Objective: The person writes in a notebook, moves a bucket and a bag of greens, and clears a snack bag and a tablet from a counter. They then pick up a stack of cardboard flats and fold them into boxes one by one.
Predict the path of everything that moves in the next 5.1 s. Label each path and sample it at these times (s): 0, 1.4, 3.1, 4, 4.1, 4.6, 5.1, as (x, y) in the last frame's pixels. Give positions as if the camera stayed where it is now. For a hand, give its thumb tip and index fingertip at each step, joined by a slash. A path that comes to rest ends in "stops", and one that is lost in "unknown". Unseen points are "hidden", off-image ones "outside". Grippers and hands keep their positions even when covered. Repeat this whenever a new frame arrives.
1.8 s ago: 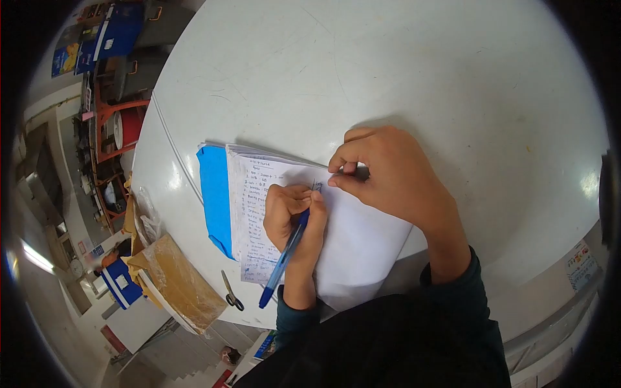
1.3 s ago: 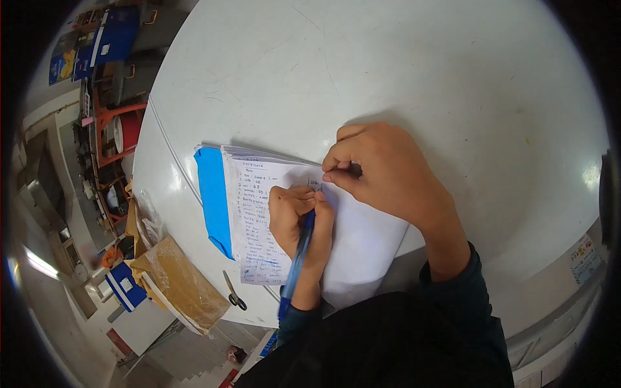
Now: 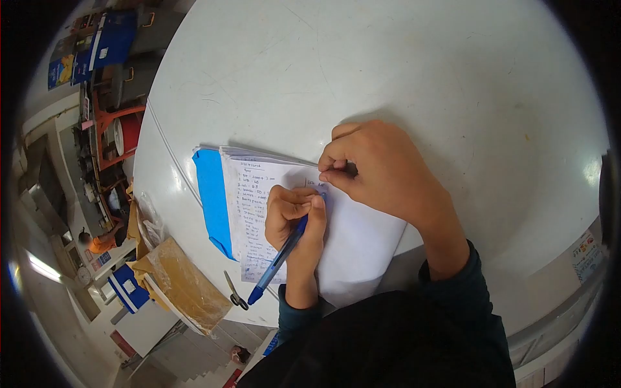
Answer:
blue ballpoint pen: (280, 257) (229, 188) hidden hidden hidden hidden hidden
left hand: (324, 196)/(308, 213) (243, 210)/(234, 210) unknown

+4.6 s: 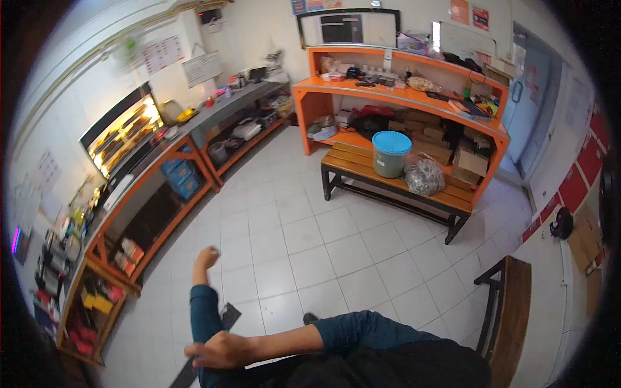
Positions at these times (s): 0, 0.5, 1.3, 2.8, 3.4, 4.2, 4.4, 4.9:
bucket with blue lid: (390, 154) (390, 154) (395, 152) (348, 125) (347, 125) (353, 121) stops
small clear packet of greens: hidden hidden hidden (400, 163) (400, 163) (400, 179) (405, 162) hidden
left hand: (190, 239)/(194, 242) (213, 146)/(214, 145) (269, 133)/(271, 133) (339, 116)/(338, 120) (346, 126)/(348, 122) (395, 174)/(400, 175) (403, 158)/(406, 159) (432, 157)/(439, 156)
right hand: (203, 361)/(193, 352) (257, 167)/(257, 166) (387, 156)/(387, 163) (350, 139)/(354, 140) (348, 138)/(351, 139) (372, 161)/(372, 166) (372, 161)/(372, 166) (404, 158)/(406, 162)

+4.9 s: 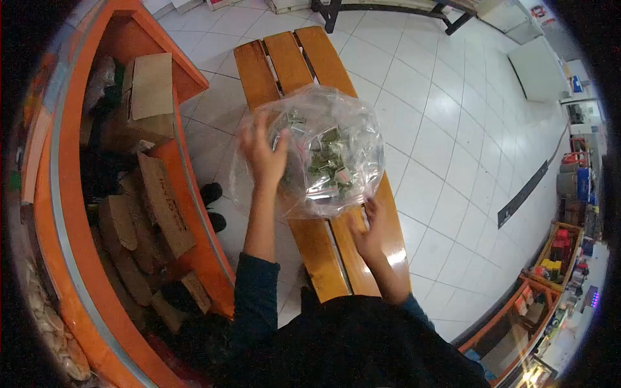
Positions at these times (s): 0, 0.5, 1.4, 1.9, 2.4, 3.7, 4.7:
clear plastic bag of greens: (318, 152) (315, 159) (405, 346) (419, 349) (388, 327) (367, 285) hidden
left hand: (285, 137)/(261, 118) (234, 205)/(238, 193) outside outside/(428, 384) (395, 371)/(400, 365) (381, 320)/(381, 310) outside
right hand: (353, 219)/(366, 202) (376, 145)/(383, 129) (486, 353)/(500, 341) outside (417, 354)/(413, 342) (385, 309)/(392, 293) outside

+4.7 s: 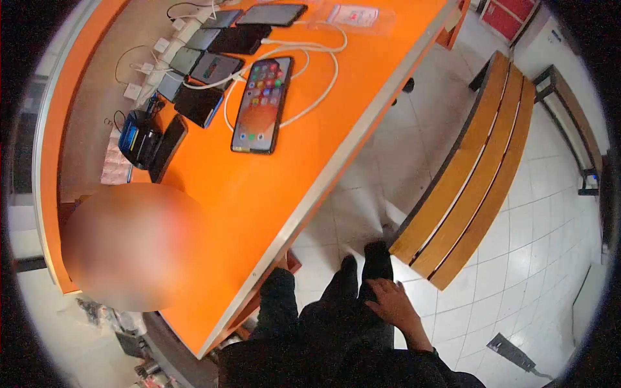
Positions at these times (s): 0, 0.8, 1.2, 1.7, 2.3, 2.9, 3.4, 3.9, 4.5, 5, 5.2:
left hand: (290, 231)/(272, 226) (416, 221)/(420, 206) unknown

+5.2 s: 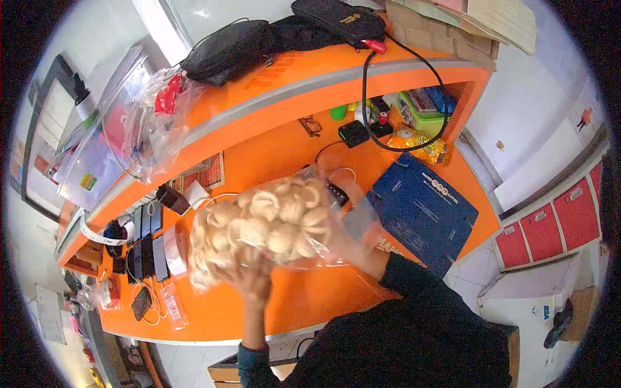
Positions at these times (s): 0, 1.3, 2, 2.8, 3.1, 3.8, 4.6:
stack of printed cardboard box flats: (417, 213) (407, 228) (403, 227) (409, 228) (411, 226) (407, 232) (396, 258)
black tablet: (337, 195) (298, 209) (288, 188) stops
clear bag of crackers: (262, 228) (269, 140) stops
left hand: (260, 259)/(260, 252) (308, 243)/(291, 220) (364, 150)/(346, 124) (343, 254)/(321, 241) (346, 259)/(321, 254) (345, 253)/(338, 256) (323, 304)/(306, 299)
right hand: (326, 192)/(292, 205) (459, 208)/(471, 196) (452, 210)/(466, 209) (455, 213)/(457, 212) (451, 216)/(455, 214) (452, 197)/(448, 211) (440, 222)/(441, 212)

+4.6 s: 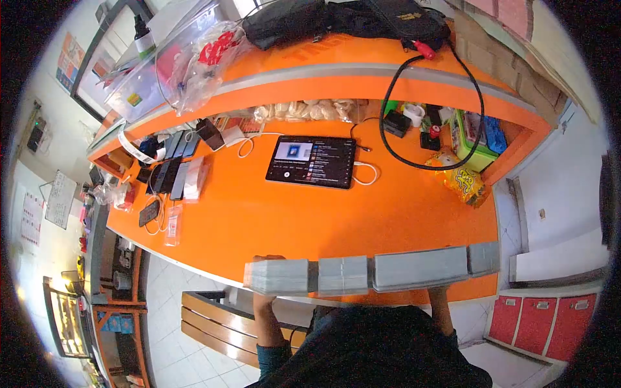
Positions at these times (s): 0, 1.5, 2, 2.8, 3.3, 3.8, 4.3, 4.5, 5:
stack of printed cardboard box flats: (371, 270) (396, 254) (394, 276) (406, 245) (407, 246) (403, 243) stops
left hand: (282, 275)/(272, 264) (306, 234)/(306, 223) (303, 256)/(311, 256) (320, 252)/(327, 240) (340, 248)/(334, 245) (327, 230)/(322, 233) (306, 165)/(304, 154) (307, 164)/(304, 156) (311, 163)/(304, 153)
right hand: (438, 258)/(445, 249) (464, 237)/(474, 228) (460, 252)/(469, 242) (500, 256)/(501, 246) (458, 265)/(462, 266) (459, 264)/(465, 262) (462, 264)/(467, 259) (461, 264)/(467, 259) (463, 274)/(465, 273)

